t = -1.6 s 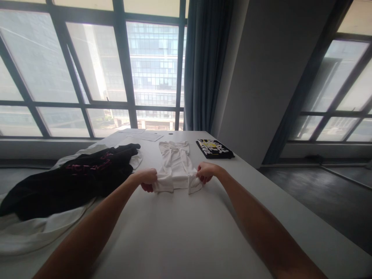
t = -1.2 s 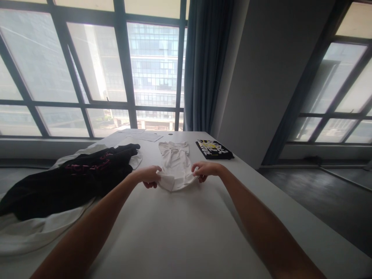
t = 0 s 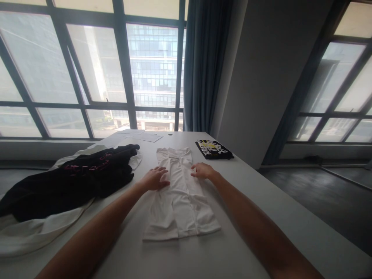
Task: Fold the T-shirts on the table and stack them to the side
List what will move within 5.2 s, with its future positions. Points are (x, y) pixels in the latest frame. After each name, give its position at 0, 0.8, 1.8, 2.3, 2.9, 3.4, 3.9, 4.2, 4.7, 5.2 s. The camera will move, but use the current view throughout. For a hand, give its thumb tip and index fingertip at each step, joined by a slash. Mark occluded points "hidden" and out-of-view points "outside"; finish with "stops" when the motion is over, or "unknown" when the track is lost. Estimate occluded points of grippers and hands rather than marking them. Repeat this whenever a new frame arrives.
white T-shirt: (177, 186) (175, 187) (174, 200) (173, 187) (174, 180) (174, 169) (176, 171) (177, 171) (177, 172) (176, 176)
left hand: (171, 183)/(169, 173) (170, 182)/(168, 171) (167, 181)/(163, 179) (164, 159)/(162, 158) (169, 162)/(166, 157) (167, 157)/(165, 152) (164, 182)/(166, 181) (162, 200)/(163, 193) (162, 200)/(162, 195) (156, 222)/(166, 201)
right hand: (190, 177)/(190, 171) (180, 181)/(182, 169) (175, 184)/(175, 181) (172, 160)/(174, 156) (170, 161)/(175, 157) (179, 153)/(178, 151) (195, 179)/(190, 177) (202, 191)/(194, 186) (203, 187)/(198, 186) (196, 182)/(199, 183)

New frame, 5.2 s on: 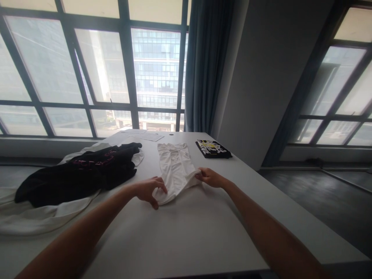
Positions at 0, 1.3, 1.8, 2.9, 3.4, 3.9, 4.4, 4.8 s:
left hand: (157, 211)/(167, 194) (165, 166)/(160, 167) (162, 159)/(158, 161) (160, 175)/(154, 176) (153, 178)/(148, 176) (156, 181)/(152, 177) (155, 180)/(153, 179) (152, 175)/(153, 174)
right hand: (195, 177)/(198, 178) (183, 165)/(186, 161) (188, 162)/(187, 157) (189, 176)/(193, 177) (192, 171)/(197, 169) (192, 180)/(196, 176) (196, 181)/(198, 178) (195, 177)/(196, 175)

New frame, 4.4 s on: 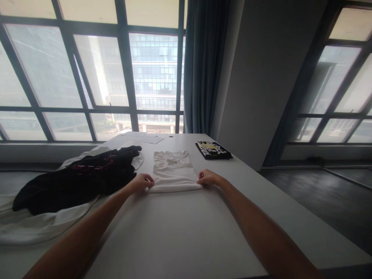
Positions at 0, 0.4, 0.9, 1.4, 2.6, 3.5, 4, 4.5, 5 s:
white T-shirt: (174, 172) (174, 172) (174, 173) (174, 172) (173, 166) (173, 172) (171, 178) stops
left hand: (156, 183)/(153, 183) (153, 178)/(153, 177) (157, 166)/(156, 164) (166, 166)/(167, 163) (165, 171)/(163, 174) (158, 154)/(157, 154) (156, 159)/(155, 158) (170, 181)/(162, 170) (173, 174)/(170, 169)
right hand: (196, 184)/(199, 181) (196, 179)/(196, 177) (190, 166)/(191, 161) (180, 166)/(181, 162) (186, 188)/(184, 181) (193, 157)/(193, 157) (186, 168)/(187, 161) (173, 175)/(175, 169) (175, 173)/(178, 167)

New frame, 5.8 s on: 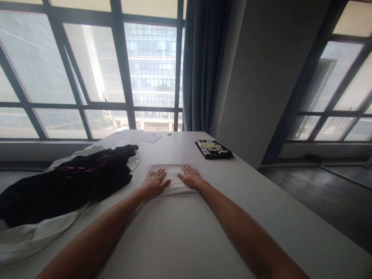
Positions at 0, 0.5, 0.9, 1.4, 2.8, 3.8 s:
white T-shirt: (173, 180) (173, 180) (172, 183) (178, 180) (210, 147) (212, 147)
left hand: (169, 180)/(166, 172) (164, 179)/(159, 170) (164, 177)/(162, 170) (161, 173)/(161, 171) (163, 178)/(162, 174) (118, 159)/(114, 160)
right hand: (179, 174)/(182, 167) (184, 169)/(190, 163) (170, 181)/(170, 172) (190, 171)/(196, 168) (223, 149)/(225, 147) (197, 169)/(199, 162)

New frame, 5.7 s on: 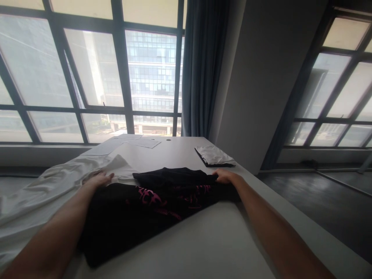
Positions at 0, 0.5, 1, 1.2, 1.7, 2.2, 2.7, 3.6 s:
black T-shirt with pink lettering: (160, 203) (165, 201) (164, 202) (164, 201) (169, 200) (167, 200) (165, 198) (158, 175)
crumpled white T-shirts: hidden (57, 190) (62, 183) (51, 195) stops
right hand: (217, 183)/(211, 182) (213, 174)/(212, 169) (216, 183)/(212, 174) (205, 180)/(202, 171) (215, 171)/(214, 162) (223, 170)/(221, 163) (229, 174)/(222, 163) (197, 138)/(200, 133)

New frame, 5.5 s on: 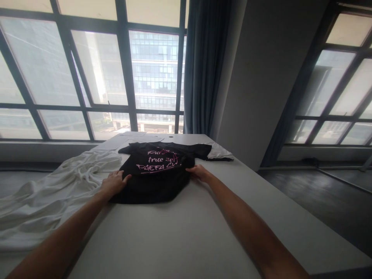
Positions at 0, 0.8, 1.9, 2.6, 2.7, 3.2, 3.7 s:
black T-shirt with pink lettering: (158, 169) (163, 171) (167, 185) (167, 196) stops
left hand: (130, 174)/(124, 171) (125, 184)/(133, 177) (140, 223)/(141, 217) (133, 166)/(132, 166) (127, 161)/(125, 160) (125, 157)/(124, 158) (142, 147)/(143, 143)

